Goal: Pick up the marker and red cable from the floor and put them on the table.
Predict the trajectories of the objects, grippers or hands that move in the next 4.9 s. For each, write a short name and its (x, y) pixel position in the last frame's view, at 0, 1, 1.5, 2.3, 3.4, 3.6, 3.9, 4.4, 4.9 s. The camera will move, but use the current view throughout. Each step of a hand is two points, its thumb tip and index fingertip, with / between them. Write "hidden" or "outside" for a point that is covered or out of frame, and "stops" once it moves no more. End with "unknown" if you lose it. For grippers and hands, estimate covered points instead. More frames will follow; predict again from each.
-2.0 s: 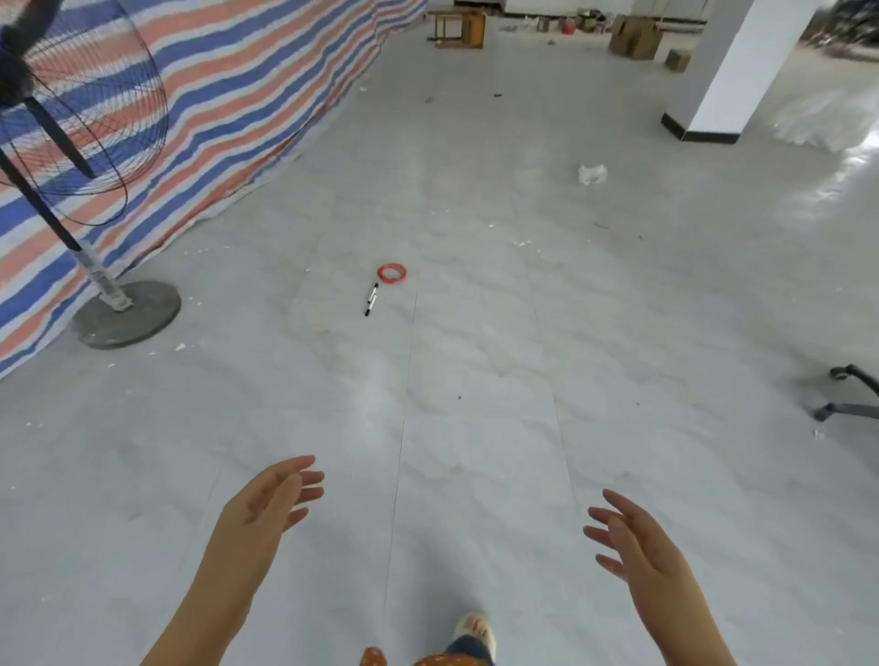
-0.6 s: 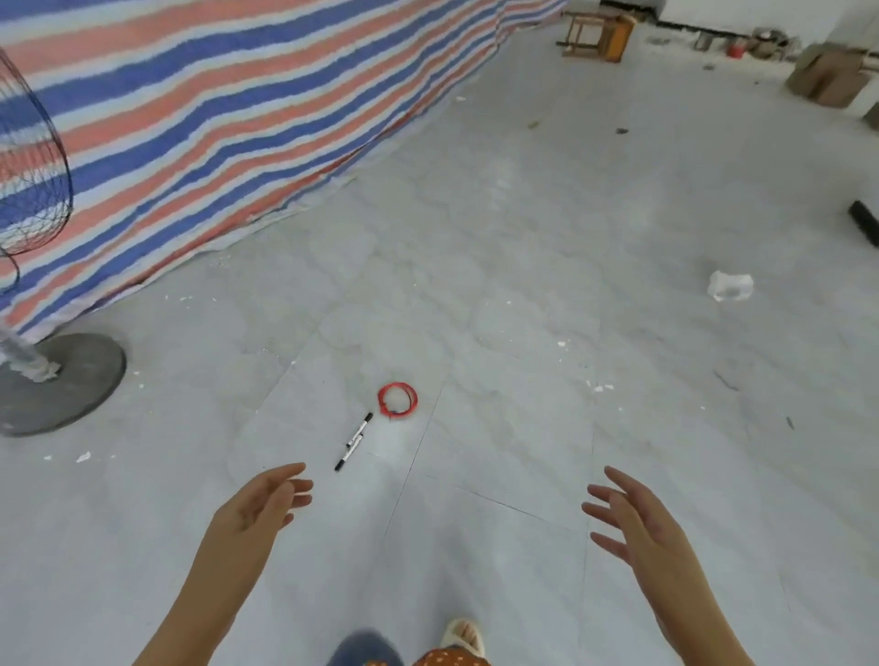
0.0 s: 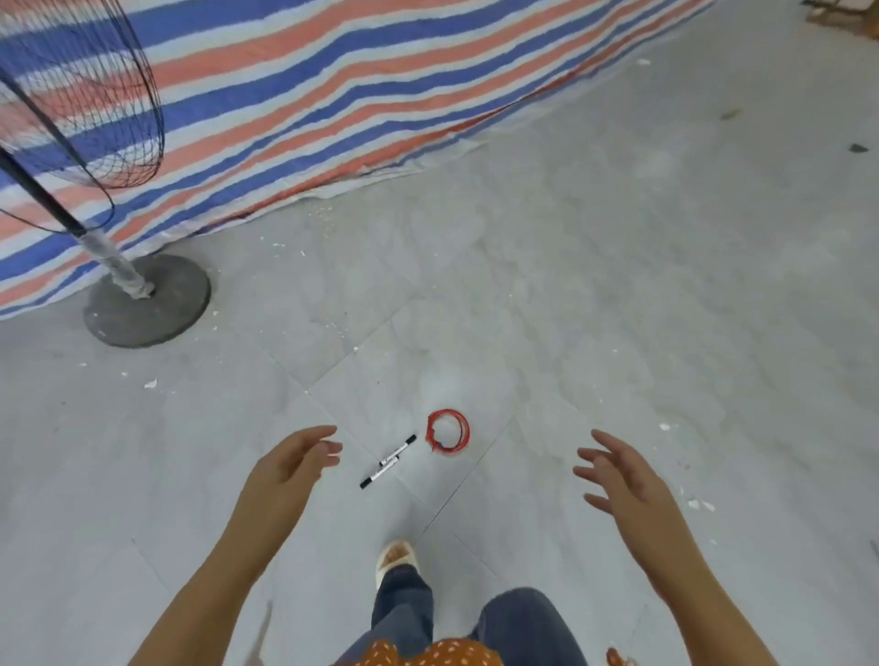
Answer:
pair of white markers with black caps: (387, 461) (391, 458) (390, 459) (397, 445) (263, 461) (189, 525) (115, 635) outside outside
coiled red cable: (448, 431) (448, 429) (452, 420) (452, 417) (420, 347) (394, 348) (321, 347) (236, 441) outside
left hand: (318, 446)/(339, 433) (386, 463)/(381, 456) (379, 468)/(380, 467) (400, 447)/(400, 455) (271, 460)/(295, 480) (195, 530)/(229, 548) (132, 628)/(182, 630) outside outside
right hand: (599, 458)/(588, 430) (448, 449)/(442, 436) (448, 435)/(451, 433) (450, 419)/(454, 423) (404, 338)/(414, 352) (371, 337)/(373, 349) (292, 336)/(299, 349) (205, 452)/(241, 442) outside

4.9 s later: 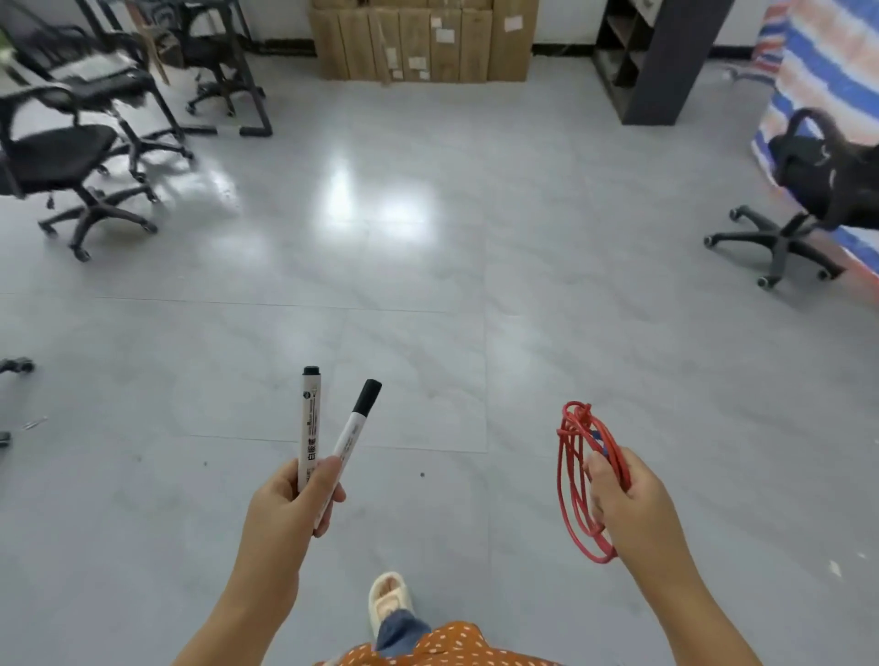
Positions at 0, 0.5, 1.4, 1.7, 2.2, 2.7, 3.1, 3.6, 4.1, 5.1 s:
pair of white markers with black caps: (325, 441) (244, 302) (291, 117) (276, 39) (314, 17) (336, 5) outside outside outside outside
coiled red cable: (592, 479) (456, 309) (437, 113) (410, 71) (418, 35) (425, 6) outside outside outside outside
left hand: (338, 458)/(338, 492) (252, 311)/(258, 337) (298, 120)/(303, 132) (285, 39)/(285, 58) (319, 20)/(322, 28) (340, 6)/(344, 15) outside outside outside outside
right hand: (590, 454)/(588, 484) (453, 292)/(451, 310) (435, 101)/(435, 113) (410, 59)/(408, 72) (417, 25)/(417, 36) outside/(423, 6) outside outside outside outside

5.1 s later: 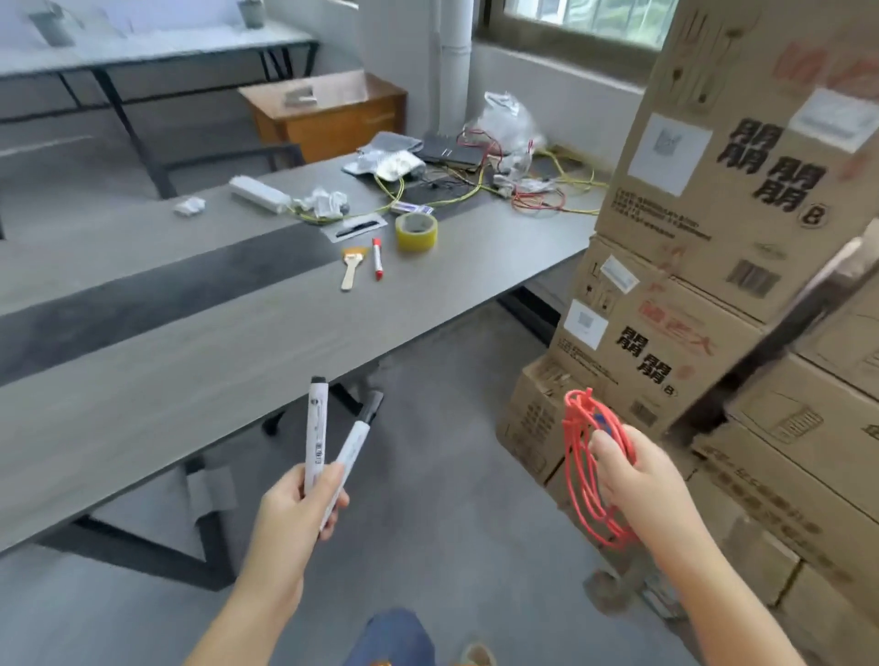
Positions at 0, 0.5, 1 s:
pair of white markers with black caps: (331, 452) (387, 273) (382, 229)
coiled red cable: (599, 467) (551, 277) (497, 209)
left hand: (340, 462)/(342, 491) (392, 278)/(392, 298) (388, 236)/(391, 246)
right hand: (596, 435)/(601, 462) (548, 258)/(547, 274) (491, 200)/(494, 205)

